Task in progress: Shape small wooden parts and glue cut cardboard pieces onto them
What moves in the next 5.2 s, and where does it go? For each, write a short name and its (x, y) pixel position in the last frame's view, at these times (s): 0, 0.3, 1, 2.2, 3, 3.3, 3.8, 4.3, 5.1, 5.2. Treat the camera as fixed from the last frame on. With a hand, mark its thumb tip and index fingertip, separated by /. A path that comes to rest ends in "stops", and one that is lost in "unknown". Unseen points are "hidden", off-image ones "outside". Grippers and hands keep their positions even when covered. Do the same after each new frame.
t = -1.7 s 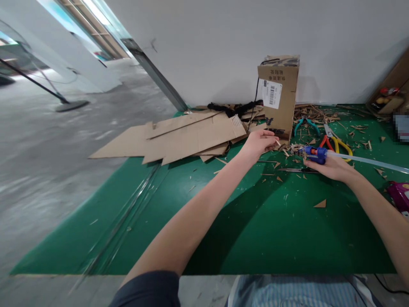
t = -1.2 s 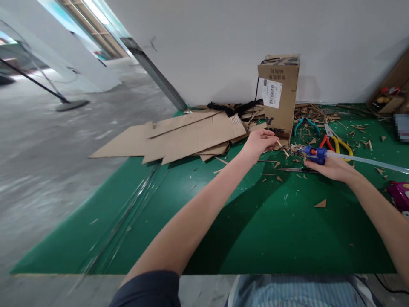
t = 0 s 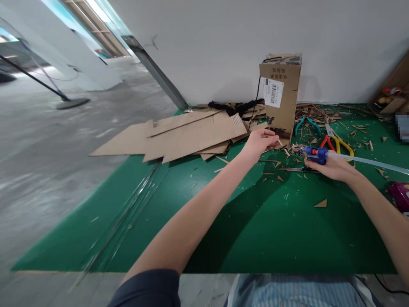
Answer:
blue hot glue gun: (318, 155) (317, 155) (317, 156) (346, 129) (344, 134) stops
right hand: (305, 162)/(308, 162) (305, 162)/(308, 162) (305, 163)/(309, 165) (345, 142)/(352, 127) (347, 144)/(352, 136) (341, 144)/(352, 138) (336, 146)/(341, 142) (332, 146)/(338, 143) (300, 170)/(302, 171) (301, 168)/(302, 169)

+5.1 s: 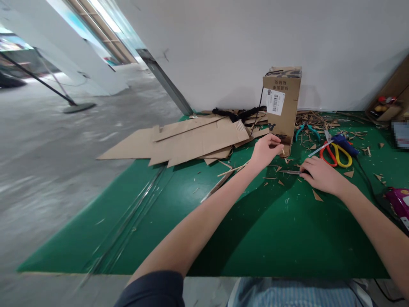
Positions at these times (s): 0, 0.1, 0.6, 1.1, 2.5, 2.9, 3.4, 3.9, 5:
metal utility knife: (297, 173) (298, 173) (298, 164) (296, 167) stops
left hand: (283, 146)/(280, 144) (283, 147)/(281, 144) (285, 151)/(286, 147) (285, 151)/(286, 147) (286, 150)/(284, 149) (278, 151)/(281, 148) (263, 168)/(264, 167) (246, 154)/(245, 155) (264, 142)/(265, 142)
right hand: (301, 175)/(302, 176) (302, 173)/(302, 174) (302, 166)/(306, 167) (299, 167)/(309, 170) stops

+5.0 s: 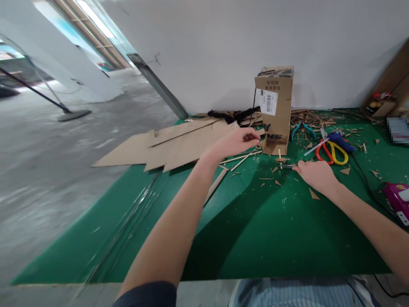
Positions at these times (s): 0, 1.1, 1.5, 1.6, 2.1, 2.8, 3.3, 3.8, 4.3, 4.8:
left hand: (259, 143)/(261, 143) (281, 152)/(283, 142) (278, 152)/(282, 144) (279, 152)/(283, 144) (279, 153)/(282, 141) (279, 151)/(279, 143) stops
right hand: (296, 168)/(304, 169) (297, 167)/(306, 168) (295, 166)/(305, 169) (294, 167)/(303, 169) (294, 170)/(302, 171) (303, 168)/(288, 163) (300, 172)/(287, 165) (302, 173)/(288, 167) (304, 171)/(290, 164) (303, 170)/(289, 165)

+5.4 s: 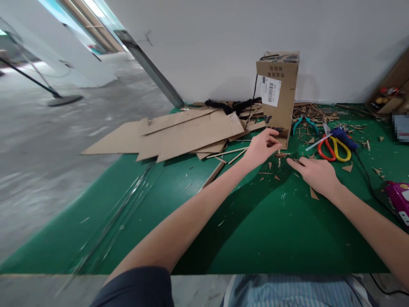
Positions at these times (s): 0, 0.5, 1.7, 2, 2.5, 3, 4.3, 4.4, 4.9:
small wooden stick with cardboard pieces: (280, 155) (280, 155) (276, 166) (276, 167) (280, 169) (271, 161) (275, 166) (275, 167) (277, 170)
metal utility knife: (295, 161) (295, 160) (291, 172) (293, 174) (293, 177) (287, 181) (330, 147) (332, 144) (326, 155)
left hand: (280, 146)/(278, 136) (280, 145)/(279, 137) (278, 155)/(279, 147) (278, 158)/(276, 152) (279, 159)/(277, 152) (269, 151)/(266, 146) (273, 156)/(270, 149) stops
right hand: (304, 167)/(289, 160) (303, 166)/(289, 158) (304, 175)/(286, 169) (306, 176)/(287, 171) (305, 180)/(287, 175) (298, 180)/(284, 177) (319, 148)/(322, 151) (322, 146)/(320, 150) (318, 146)/(310, 149)

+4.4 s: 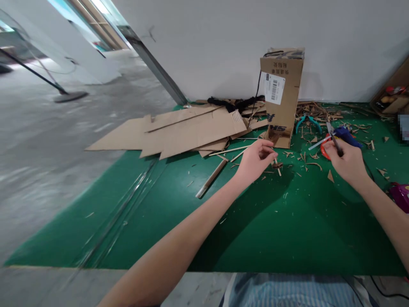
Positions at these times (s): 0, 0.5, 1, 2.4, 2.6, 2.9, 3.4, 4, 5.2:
metal utility knife: (336, 143) (330, 155) (324, 154) hidden (313, 185) (318, 148) (294, 177) (294, 170) (291, 172)
left hand: (276, 154)/(273, 148) (276, 156)/(274, 150) (268, 150)/(266, 145) (273, 155)/(270, 147) (274, 155)/(270, 147) (273, 153)/(268, 144) (274, 153)/(269, 143) (282, 154)/(279, 144) (284, 153)/(282, 146)
right hand: (326, 145)/(324, 150) (322, 145)/(314, 148) (317, 149)/(307, 153) unknown

